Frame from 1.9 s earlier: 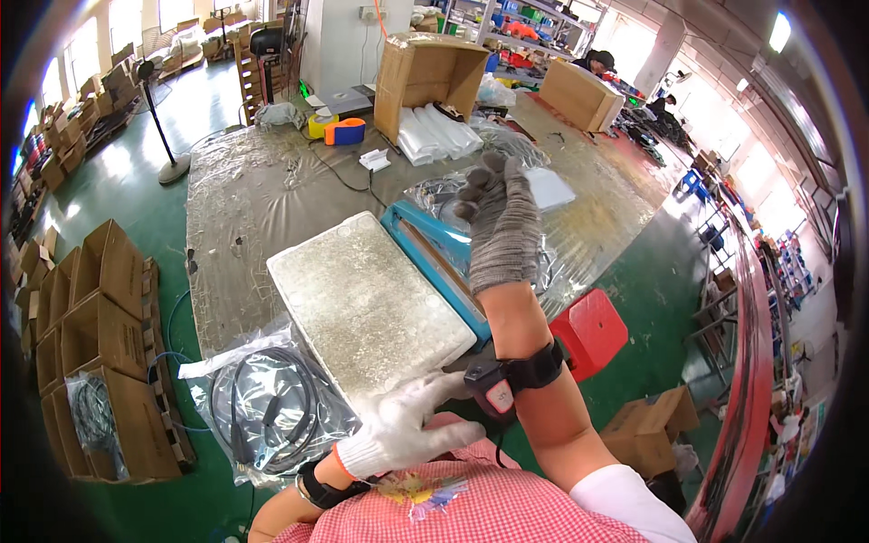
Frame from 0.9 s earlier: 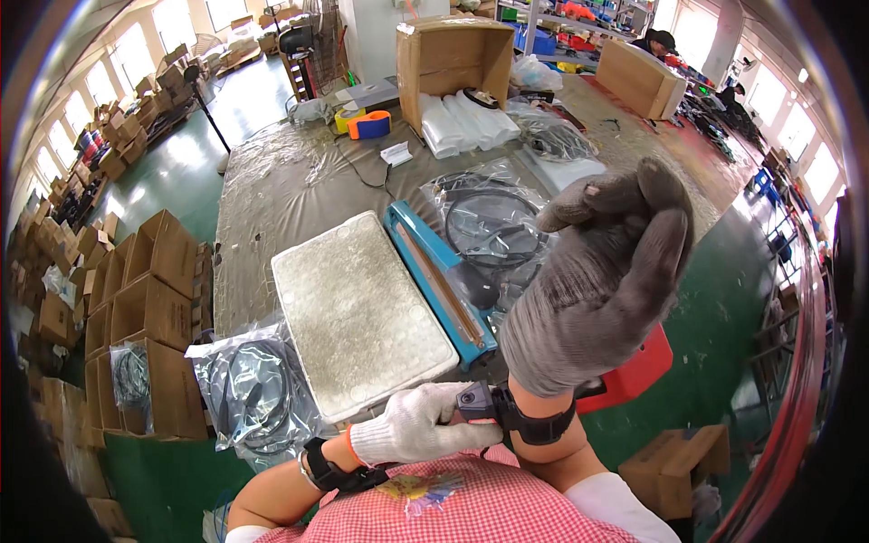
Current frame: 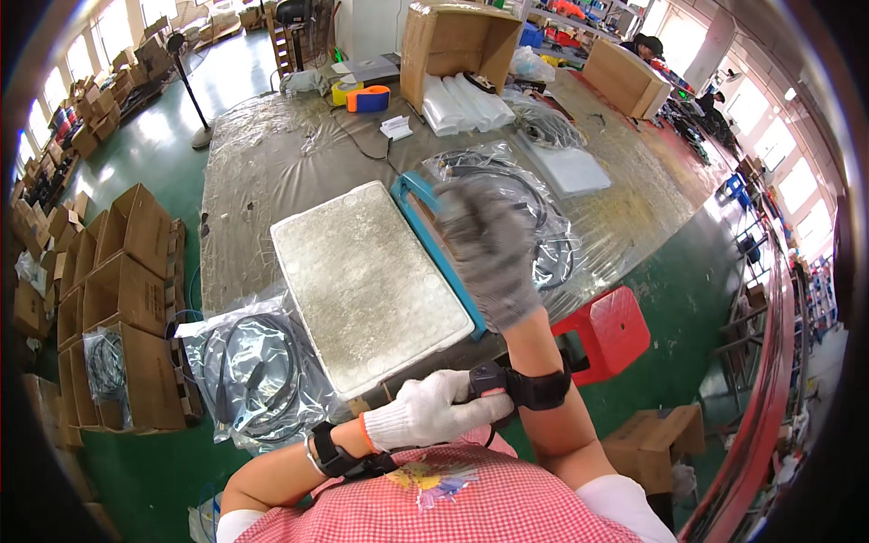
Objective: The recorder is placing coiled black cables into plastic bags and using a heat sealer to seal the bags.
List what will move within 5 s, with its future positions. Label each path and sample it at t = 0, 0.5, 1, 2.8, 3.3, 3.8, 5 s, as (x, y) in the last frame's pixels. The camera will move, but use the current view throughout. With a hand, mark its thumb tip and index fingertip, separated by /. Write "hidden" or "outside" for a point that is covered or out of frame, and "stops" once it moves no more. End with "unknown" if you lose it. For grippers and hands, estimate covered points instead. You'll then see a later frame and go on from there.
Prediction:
left hand: (508, 409)/(487, 410) (471, 413)/(468, 412) (462, 416)/(445, 421) unknown
right hand: (439, 211)/(440, 201) (406, 217)/(398, 227) (399, 208)/(392, 212) (477, 371)/(482, 361) (504, 378)/(506, 371) (468, 348)/(466, 344) (320, 432)/(310, 380)

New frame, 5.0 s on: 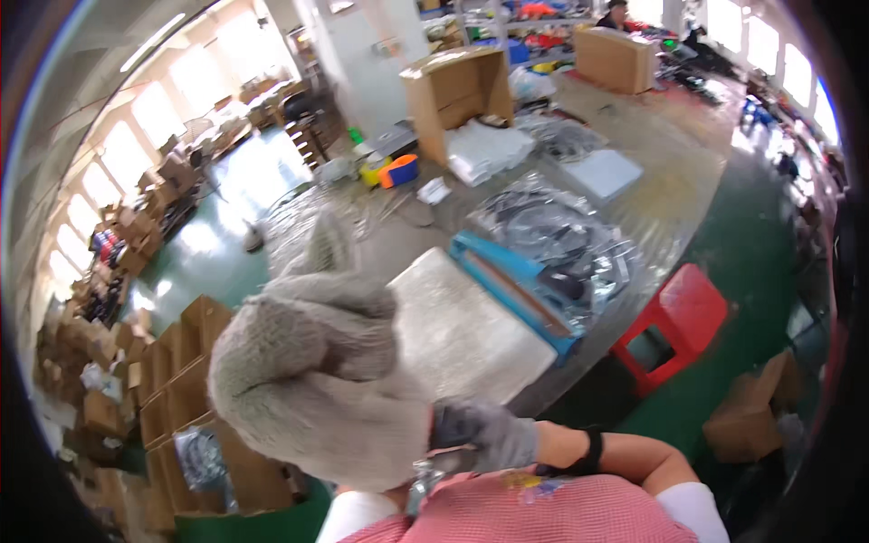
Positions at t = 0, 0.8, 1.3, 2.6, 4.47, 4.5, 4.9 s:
coiled black cable in clear bag: (530, 224) (530, 224) (530, 224) (530, 224) (536, 228) (530, 215) (549, 108)
left hand: (246, 393)/(248, 273) (398, 472)/(401, 463) (428, 498)/(430, 490) outside (487, 366)/(482, 368) (486, 363)/(481, 364) (474, 219)/(440, 210)
right hand: (435, 476)/(419, 436) (601, 521)/(598, 517) (623, 521)/(617, 520) (642, 470)/(633, 467) (577, 184)/(572, 190) (571, 171)/(567, 175) (548, 45)/(528, 42)

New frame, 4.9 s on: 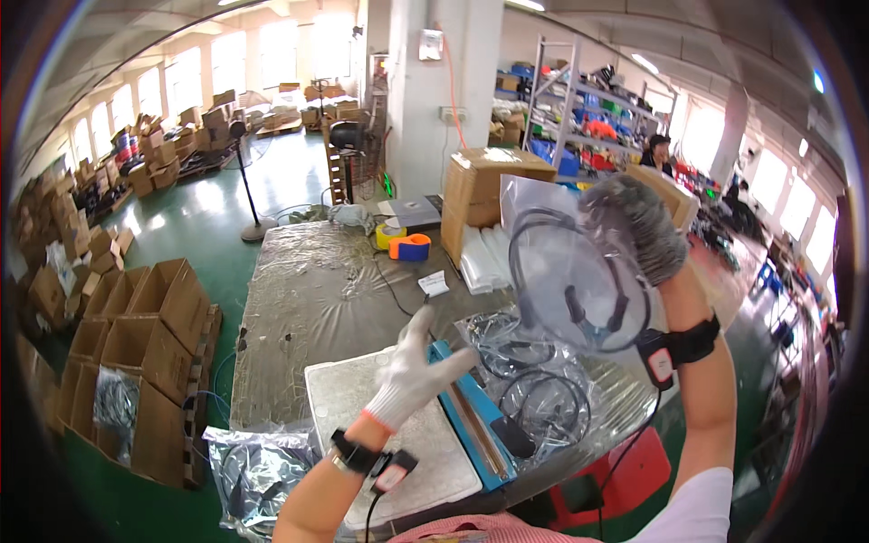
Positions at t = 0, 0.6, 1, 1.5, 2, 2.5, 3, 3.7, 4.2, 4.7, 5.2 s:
coiled black cable in clear bag: (576, 276) (442, 391) (423, 460) (430, 474) (429, 462) (429, 462) (431, 460) (427, 458) (414, 459) (421, 458) (400, 451)
blue heat sealer: (475, 414) (475, 414) (475, 414) (475, 414) (475, 414) (475, 414) (462, 400) stops
left hand: (456, 349)/(429, 322) (370, 334)/(381, 336) (429, 390)/(421, 398) (436, 393)/(431, 398) (429, 383)/(425, 390) (429, 383)/(423, 389) (432, 381)/(423, 391) (422, 366)/(422, 378) (416, 363)/(417, 375) (422, 366)/(420, 375) (399, 397)/(387, 391)
right hand: (604, 209)/(587, 197) (477, 437)/(486, 422) (486, 484)/(490, 487) (466, 390)/(465, 392) (508, 466)/(500, 468) (528, 438)/(533, 438) (492, 460)/(493, 423) (494, 454)/(494, 420) (490, 454)/(488, 421) (491, 454)/(490, 421) (484, 447)/(483, 417)

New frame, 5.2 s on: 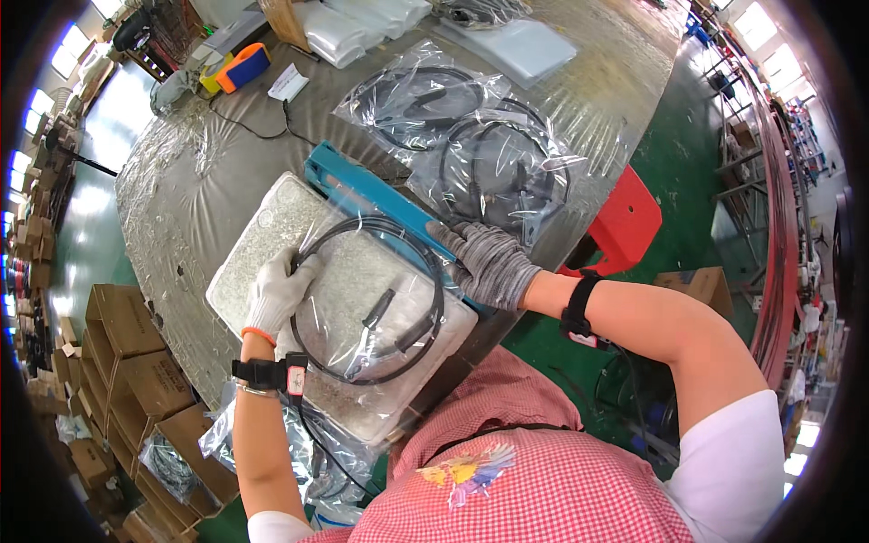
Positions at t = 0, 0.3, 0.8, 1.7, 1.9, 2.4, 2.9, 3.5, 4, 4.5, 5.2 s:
coiled black cable in clear bag: (367, 299) (359, 297) (363, 349) (291, 415) (287, 423) (279, 439) (286, 433) (264, 392) (268, 389) (256, 409) (255, 409)
blue heat sealer: (387, 214) (396, 216) (403, 223) (403, 223) (403, 223) (403, 223) (403, 223) hidden hidden hidden hidden
left hand: (316, 257)/(302, 255) (313, 257)/(299, 257) (307, 380)/(307, 376) (247, 447)/(257, 444) (237, 458)/(249, 453) (311, 488)/(303, 476) (282, 474)/(263, 469) (283, 455)/(272, 476) (274, 452)/(272, 466) (282, 450)/(270, 469) (281, 451)/(265, 457)
right hand: (455, 265)/(434, 225) (449, 264)/(430, 225) (503, 315)/(495, 301) (320, 411)/(318, 388) (316, 414)/(317, 393) (352, 378)/(347, 360) (382, 372)/(378, 360) (247, 378)/(221, 371) (267, 383)/(232, 374) (268, 390)/(231, 371) (260, 418)/(227, 406)

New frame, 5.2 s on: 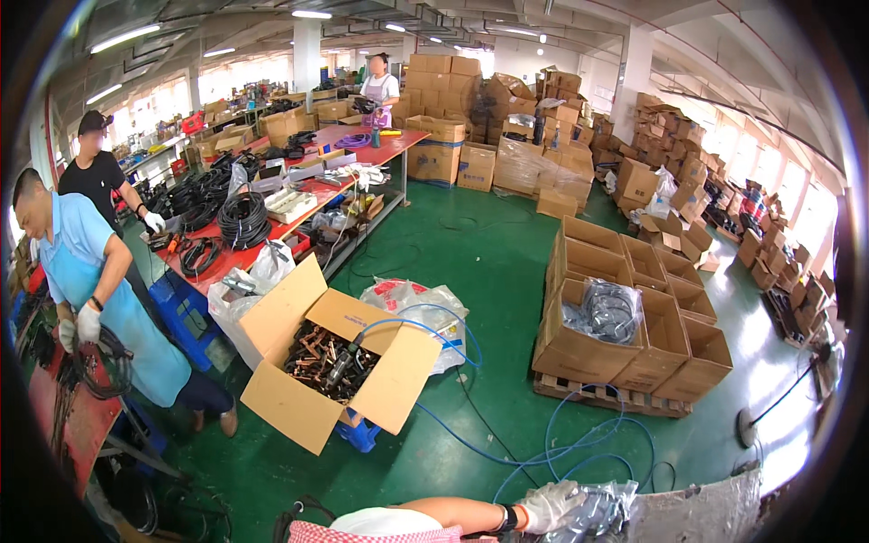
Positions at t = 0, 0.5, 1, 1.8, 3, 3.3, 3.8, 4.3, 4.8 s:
coiled black cable in clear bag: (595, 516) (579, 530) (572, 508) stops
left hand: (570, 516)/(580, 496) (534, 530)/(548, 506) (410, 526)/(409, 512) (306, 488)/(306, 485) (348, 511)/(345, 502) (338, 502)/(340, 495) (350, 498)/(350, 491) (319, 496)/(320, 489) (310, 484)/(315, 475)
right hand: (593, 525)/(623, 512) outside unknown

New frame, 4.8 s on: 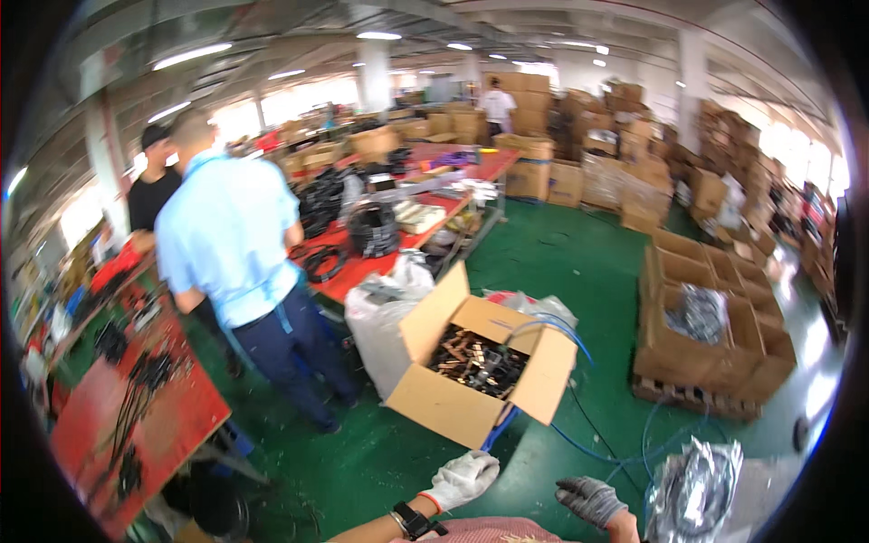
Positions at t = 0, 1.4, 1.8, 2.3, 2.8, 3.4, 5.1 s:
left hand: (498, 470)/(496, 463) outside unknown

